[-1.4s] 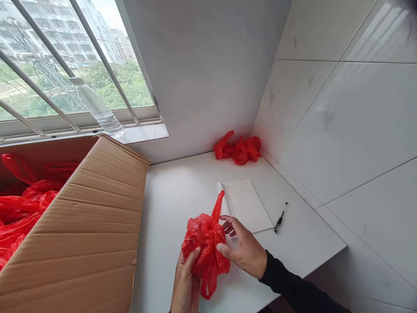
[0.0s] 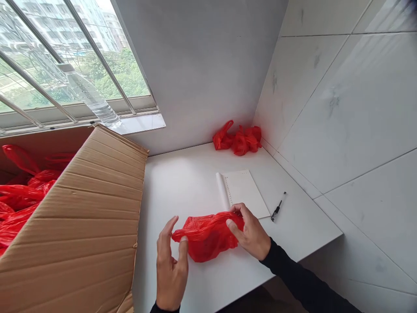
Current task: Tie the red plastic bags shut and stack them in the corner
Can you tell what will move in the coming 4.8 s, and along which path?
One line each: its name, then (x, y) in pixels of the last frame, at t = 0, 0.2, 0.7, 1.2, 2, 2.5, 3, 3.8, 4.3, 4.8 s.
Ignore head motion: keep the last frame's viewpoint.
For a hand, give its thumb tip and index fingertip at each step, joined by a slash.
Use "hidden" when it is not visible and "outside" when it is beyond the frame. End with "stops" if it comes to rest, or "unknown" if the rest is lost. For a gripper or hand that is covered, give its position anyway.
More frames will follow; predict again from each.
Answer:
red plastic bag: (207, 236) (212, 236) (204, 237) (204, 242) (202, 238) (201, 242) (205, 241) (207, 237) (210, 234) (211, 231)
left hand: (187, 235)/(182, 219) (194, 234)/(195, 226) (190, 242)/(180, 242) (188, 242)/(181, 234) (181, 235)/(183, 235) (183, 239)/(185, 236) (186, 242)/(188, 238) (204, 253)/(199, 233) unknown
right hand: (230, 219)/(229, 213) (231, 216)/(230, 215) (218, 240)/(210, 240) (217, 248)/(216, 247) (220, 225)/(215, 225) (218, 236)/(211, 230) (210, 255)/(201, 248) (225, 222)/(220, 201) (227, 200)/(224, 184) (221, 203)/(222, 184)

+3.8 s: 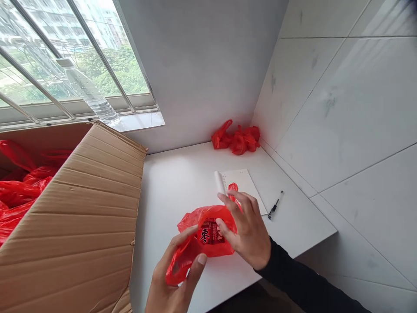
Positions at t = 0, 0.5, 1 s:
red plastic bag: (205, 234) (210, 232) (211, 228)
right hand: (223, 219)/(218, 199) (225, 198)/(222, 183) (219, 201)/(220, 183)

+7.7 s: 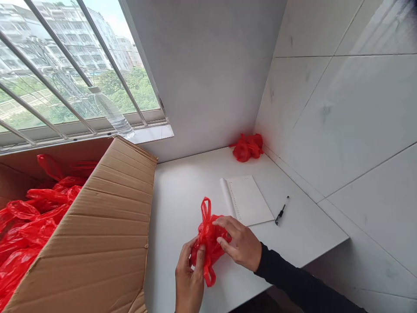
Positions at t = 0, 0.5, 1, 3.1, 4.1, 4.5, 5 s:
red plastic bag: (210, 242) (213, 240) (214, 238) (212, 255) (217, 251) stops
left hand: (203, 247)/(202, 239) (191, 246)/(181, 231) (187, 244)/(186, 237) (183, 255)/(184, 275) unknown
right hand: (221, 241)/(213, 228) (239, 229)/(232, 219) (243, 215)/(241, 217) (228, 252)/(221, 250) (241, 242)/(233, 242) (240, 246)/(233, 239) (226, 246)/(224, 238)

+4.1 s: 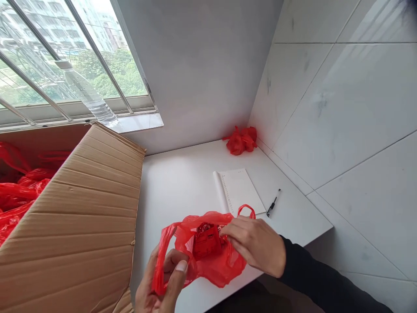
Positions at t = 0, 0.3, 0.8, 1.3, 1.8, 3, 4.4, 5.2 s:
red plastic bag: (207, 248) (204, 247) (205, 249) (201, 250) (201, 252) (210, 255) (208, 254) (211, 256)
right hand: (233, 236)/(224, 236) (232, 239)/(224, 233) (217, 240)/(215, 232) (212, 242)/(214, 244) (221, 243)/(220, 241) (248, 208)/(241, 211) (209, 224)/(202, 227) (202, 223)/(192, 222)

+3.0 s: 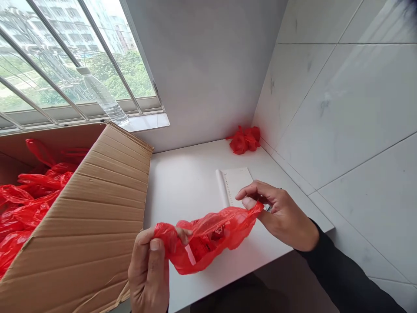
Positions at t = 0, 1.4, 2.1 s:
left hand: (160, 237)/(167, 226) (194, 209)/(199, 204) (183, 229)/(197, 212)
right hand: (243, 201)/(237, 203) (208, 213)/(201, 215) (202, 213)/(193, 213)

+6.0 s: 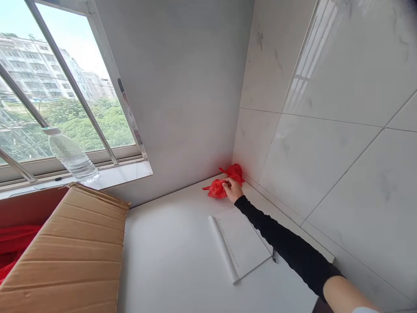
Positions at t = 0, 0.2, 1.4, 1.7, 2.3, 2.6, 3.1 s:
red plastic bag: (218, 189) (211, 236) outside outside outside outside (217, 308)
left hand: (173, 312)/(180, 293) (193, 292)/(200, 282) (215, 312)/(207, 292) (213, 311)/(208, 296) outside/(201, 307) outside/(193, 300) outside/(182, 296)
right hand: (222, 182)/(221, 183) (223, 219)/(221, 221) (222, 285)/(215, 274) (223, 277)/(217, 276) (230, 285)/(225, 288) (235, 273)/(229, 260) (237, 273)/(230, 247)

